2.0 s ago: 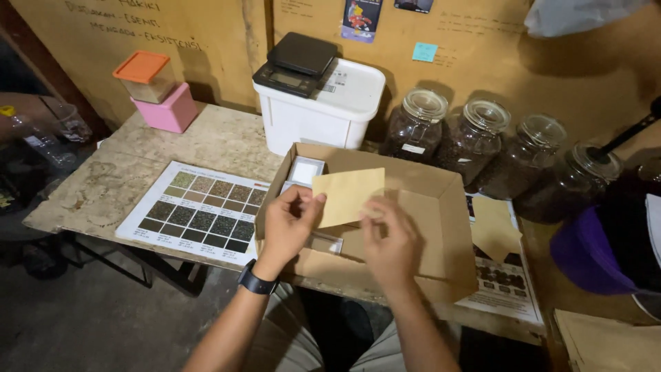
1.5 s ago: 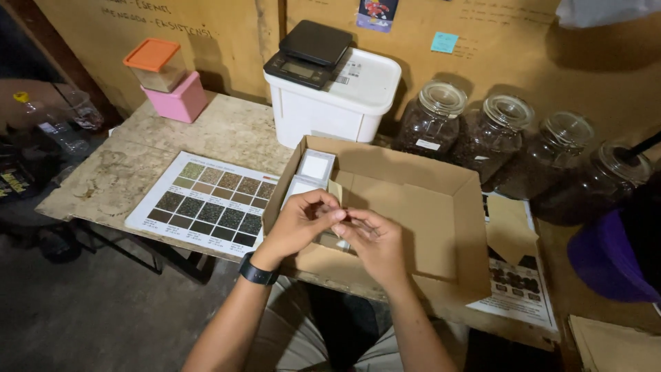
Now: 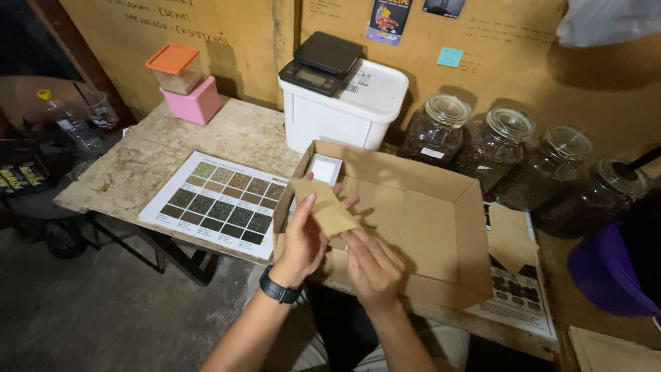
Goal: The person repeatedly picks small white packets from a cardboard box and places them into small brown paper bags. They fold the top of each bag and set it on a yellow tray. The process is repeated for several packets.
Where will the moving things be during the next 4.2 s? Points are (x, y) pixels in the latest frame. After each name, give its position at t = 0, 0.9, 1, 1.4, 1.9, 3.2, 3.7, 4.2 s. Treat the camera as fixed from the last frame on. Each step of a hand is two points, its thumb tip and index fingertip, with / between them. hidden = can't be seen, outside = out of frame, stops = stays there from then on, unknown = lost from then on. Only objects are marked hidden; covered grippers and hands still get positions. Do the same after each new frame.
small brown paper bag: (325, 207) (322, 222) (326, 225) (322, 226) (308, 224) (285, 197) stops
small white packet: hidden hidden hidden hidden hidden (340, 232) (347, 204) (360, 202)
left hand: (312, 195)/(313, 175) (321, 207)/(322, 175) (324, 212)/(326, 177) (322, 214)/(325, 179) (304, 213)/(301, 183) (263, 181)/(264, 171) stops
right hand: (350, 236)/(344, 236) (340, 255)/(336, 253) (339, 263)/(335, 259) (331, 261)/(330, 258) (323, 263)/(325, 263) (342, 240)/(337, 235) (350, 199)/(354, 190) (355, 185)/(361, 180)

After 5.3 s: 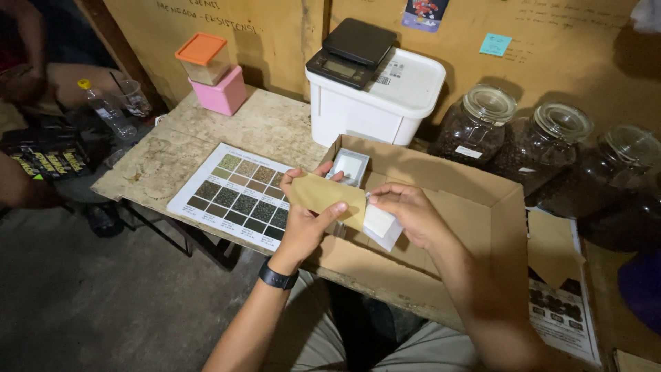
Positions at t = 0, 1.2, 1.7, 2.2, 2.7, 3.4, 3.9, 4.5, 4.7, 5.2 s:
small brown paper bag: (327, 199) (328, 205) (334, 209) (332, 210) (326, 208) (336, 210) (362, 163) (325, 193) stops
small white packet: (381, 223) (379, 220) (380, 218) (374, 226) (371, 217) (376, 212) (407, 185) (355, 215) (354, 214) (348, 213)
left hand: (346, 205)/(304, 173) (341, 209)/(303, 173) (350, 223)/(307, 176) (345, 218)/(302, 175) (346, 214)/(295, 173) (353, 226)/(306, 181) (354, 214)/(286, 169) (324, 177)/(342, 170) (314, 175)/(343, 171) (314, 176)/(314, 168)
right hand: (371, 202)/(372, 195) (370, 203)/(378, 194) (373, 197)/(381, 188) (364, 220)/(365, 191) (367, 205)/(364, 201) (373, 196)/(371, 198) (391, 182)/(395, 183) (374, 209)/(359, 205) (371, 208)/(362, 206) (360, 210)/(353, 204)

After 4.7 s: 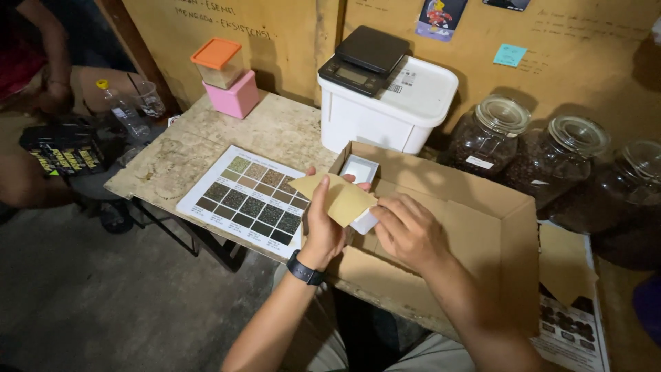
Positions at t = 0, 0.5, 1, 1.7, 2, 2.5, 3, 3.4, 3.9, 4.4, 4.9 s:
small brown paper bag: (335, 197) (332, 196) (333, 196) (332, 201) (332, 200) (338, 203) (338, 204) (348, 199) (399, 182) (396, 207) (381, 217)
left hand: (323, 179)/(353, 176) (323, 179)/(323, 172) (326, 177)/(333, 166) (321, 180)/(327, 167) (326, 184)/(323, 165) (330, 183)/(324, 165) (328, 183)/(332, 167) (322, 179)/(338, 169) (383, 202)/(384, 192) (389, 214)/(384, 204) (383, 192)/(384, 194)
right hand: (380, 214)/(370, 212) (369, 215)/(362, 209) (362, 216)/(362, 211) (363, 220)/(370, 222) (363, 222)/(367, 223) (363, 220)/(366, 224) (355, 227)/(364, 228) (367, 217)/(371, 221) (414, 186)/(449, 168) (407, 181)/(411, 185) (386, 190)/(390, 217)

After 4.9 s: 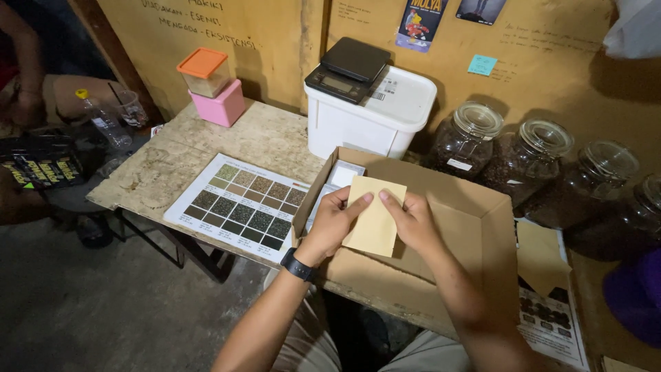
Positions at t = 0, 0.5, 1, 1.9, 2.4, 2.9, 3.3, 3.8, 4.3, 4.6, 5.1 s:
small brown paper bag: (374, 216) (371, 213) (364, 184) (384, 175) (398, 188) (390, 195) (376, 206) (373, 214) (385, 195) (390, 188) (437, 161)
left hand: (375, 192)/(376, 194) (373, 190)/(371, 190) (353, 174)/(360, 175) (368, 200)/(370, 195) (370, 200)/(379, 207) (369, 198)/(372, 211) (357, 189)/(364, 200) (358, 184)/(367, 198) (373, 198)/(379, 205) (371, 200)/(374, 209) (383, 217)/(385, 219)
right hand: (378, 190)/(382, 216) (370, 203)/(381, 223) (368, 206)/(376, 231) (386, 189)/(389, 206) (405, 173)/(397, 185) (391, 178)/(387, 194) (376, 193)/(381, 217) (368, 198)/(380, 224) (390, 181)/(388, 197) (388, 184)/(389, 196) (448, 169)/(437, 169)

